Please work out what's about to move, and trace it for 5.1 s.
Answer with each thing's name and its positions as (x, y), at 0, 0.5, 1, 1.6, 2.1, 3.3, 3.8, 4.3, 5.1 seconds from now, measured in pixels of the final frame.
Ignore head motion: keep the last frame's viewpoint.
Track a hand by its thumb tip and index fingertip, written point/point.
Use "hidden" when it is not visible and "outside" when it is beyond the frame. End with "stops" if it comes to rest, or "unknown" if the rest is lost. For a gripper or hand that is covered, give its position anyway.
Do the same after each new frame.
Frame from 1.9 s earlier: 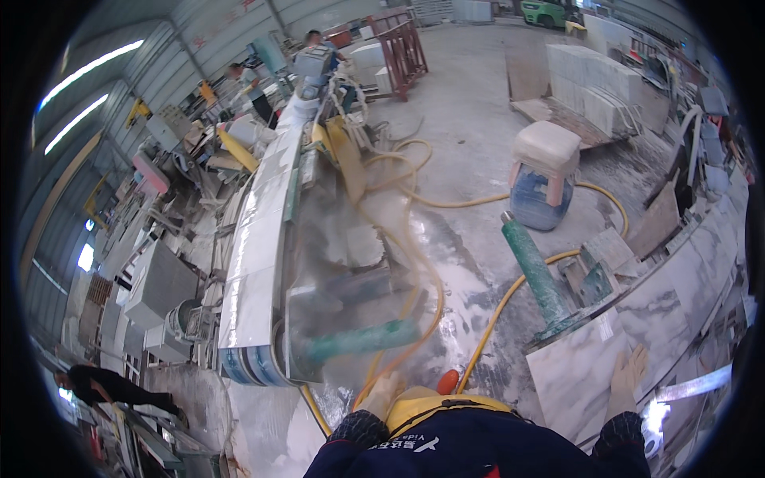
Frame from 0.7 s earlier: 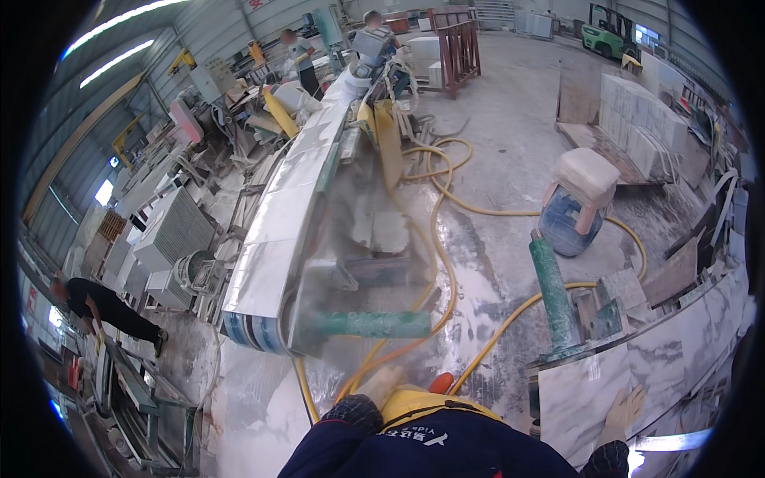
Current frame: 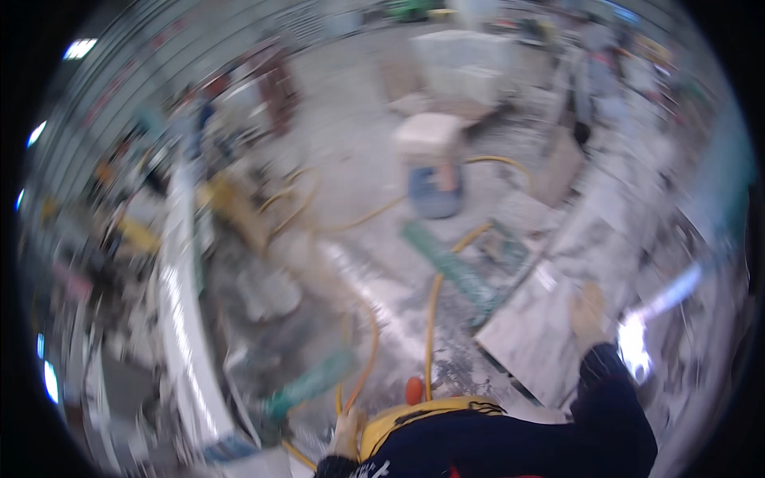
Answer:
white marble tile with grey veins: (538, 329) (544, 324) (546, 323) (546, 322) (543, 323) (553, 310) (575, 298) stops
white marble tile with grey streaks: (203, 406) (203, 406) (203, 406) (203, 406) (203, 406) (203, 406) (203, 406) (203, 406) (202, 427)
left hand: (356, 408)/(360, 416) (355, 391)/(357, 399) (351, 394)/(354, 401) (348, 402)/(352, 406) (351, 406)/(356, 408) (336, 451)/(336, 452) (248, 439)/(241, 442) (233, 442)/(227, 446) (236, 453)/(231, 460)
right hand: (573, 299)/(588, 285) (568, 296)/(585, 280) (569, 293)/(586, 278) (572, 291)/(588, 276) (578, 291)/(593, 273) (583, 277)/(593, 263) (390, 362)/(390, 347) (394, 384)/(403, 377) (234, 391)/(236, 378)

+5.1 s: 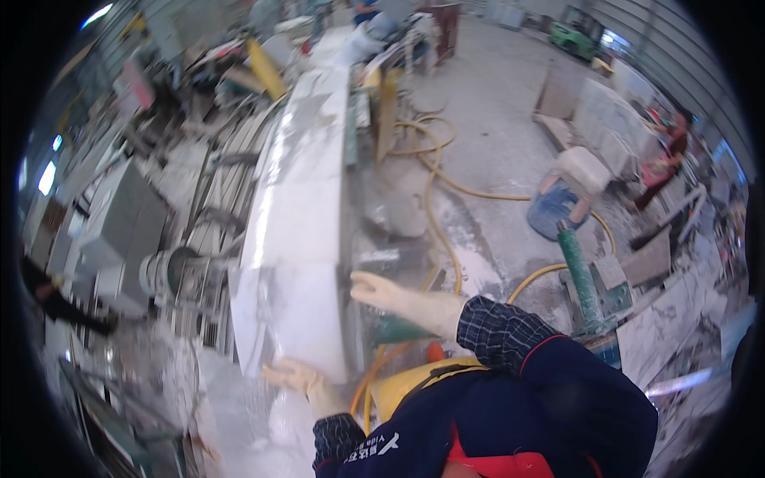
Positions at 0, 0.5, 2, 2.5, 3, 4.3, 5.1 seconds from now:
white marble tile with grey streaks: (290, 323) (285, 327) (621, 366) (614, 383) (615, 378) (617, 374) (613, 367)
left hand: (278, 361)/(262, 366) (281, 371)/(277, 368) (568, 314)/(561, 311) (586, 337)/(581, 335) (591, 332)/(585, 330) (563, 340)/(550, 346) (573, 352)/(561, 360)
right hand: (352, 293)/(352, 277) (322, 302)/(326, 292) (589, 415)/(575, 421) (567, 437)/(554, 439) (573, 430)/(561, 431) (613, 353)/(625, 348) (615, 357)/(630, 350)

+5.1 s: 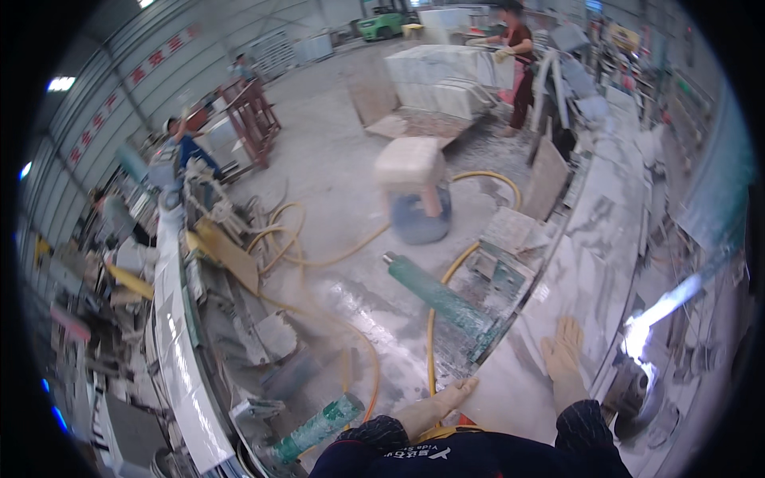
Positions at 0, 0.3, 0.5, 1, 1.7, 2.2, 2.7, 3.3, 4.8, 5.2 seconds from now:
white marble tile with grey streaks: (524, 382) (516, 388) (517, 388) (525, 397) (527, 389) (531, 382) (532, 377) (532, 373) (555, 341) (488, 413)
left hand: (477, 379)/(479, 384) (476, 376)/(481, 378) (448, 381)/(456, 380) (469, 389)/(472, 389) (469, 385)/(475, 384) (400, 402)/(402, 400) (387, 408)/(390, 407) (382, 412)/(384, 412) outside (239, 473)/(228, 471)
right hand: (545, 342)/(564, 318) (548, 340)/(567, 316) (550, 337)/(568, 313) (552, 331)/(568, 310) (552, 344)/(568, 324) (555, 339)/(570, 321) (562, 335)/(569, 327) (563, 337)/(564, 335) (574, 302)/(576, 295) (418, 410)/(416, 402)

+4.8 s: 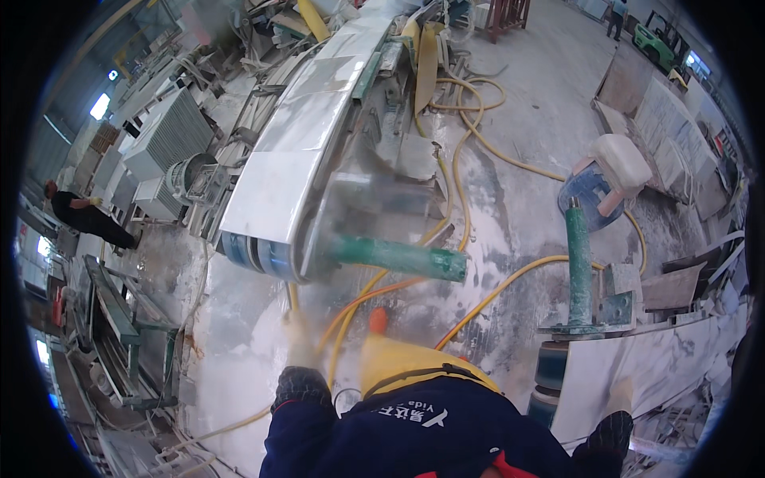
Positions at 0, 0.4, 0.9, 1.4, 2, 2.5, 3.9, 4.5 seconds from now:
plain white marble tile: (269, 197) (269, 197) (269, 197) (269, 197) (269, 197) (269, 197) (265, 230) (337, 224)
left hand: (294, 315)/(297, 314) (260, 230)/(251, 221) (267, 225)/(260, 215) (265, 230)/(257, 224) (259, 239)/(249, 234) (253, 249)/(246, 249) (252, 263)/(264, 257) (290, 250)/(311, 245)
right hand: (617, 377)/(621, 375) (496, 325)/(498, 318) (454, 357)/(456, 356) (449, 297)/(451, 296) (455, 314)/(456, 314) (446, 290)/(448, 294) (271, 215)/(279, 210) (390, 278)/(402, 237)

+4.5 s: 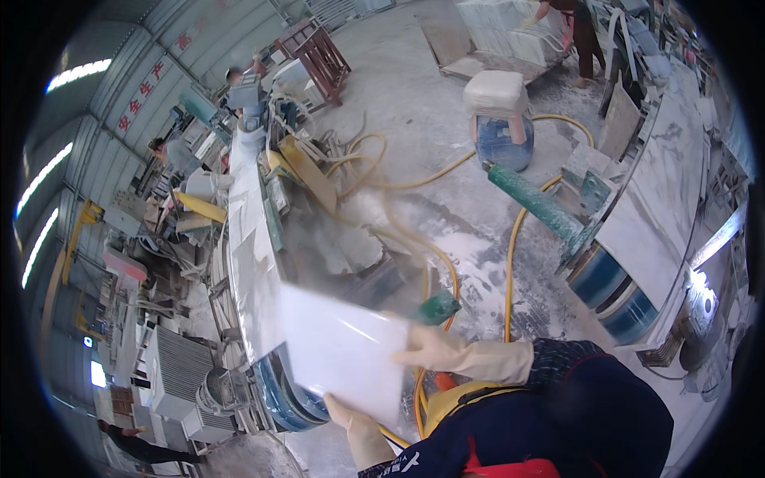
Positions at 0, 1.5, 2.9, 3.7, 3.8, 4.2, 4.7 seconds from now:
plain white marble tile: (343, 349) (690, 206) (618, 263) (634, 255) (636, 253) (641, 251) (644, 251)
left hand: (326, 393)/(338, 377) (567, 270)/(565, 273) (586, 266)/(582, 258) (555, 293)/(554, 300) (558, 288)/(557, 293) stops
right hand: (395, 358)/(380, 325) (590, 386)/(579, 390) (629, 280)/(645, 260) (619, 261)/(636, 245) (619, 261)/(636, 244) stops

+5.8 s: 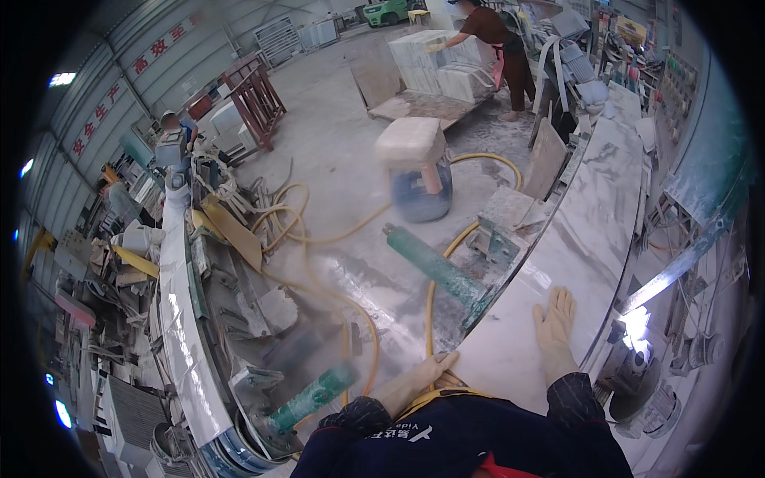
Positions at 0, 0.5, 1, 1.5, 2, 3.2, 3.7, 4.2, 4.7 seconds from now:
plain white marble tile: (516, 349) (518, 347) (519, 341) (522, 337) (523, 337) (529, 331) (530, 327) stops
left hand: (459, 352)/(461, 366) (456, 353)/(460, 362) (457, 353)/(462, 364) (458, 354)/(462, 367) (430, 362)/(439, 370) (346, 419)/(349, 422) (342, 424)/(346, 425) (345, 422)/(346, 424) (346, 416)/(348, 419)
right hand: (538, 309)/(558, 288) (539, 306)/(559, 286) (541, 304)/(560, 283) (544, 300)/(562, 279) (547, 297)/(564, 276) (552, 286)/(568, 268) (552, 283)/(569, 265) (553, 281)/(569, 262) (557, 278)/(571, 259)

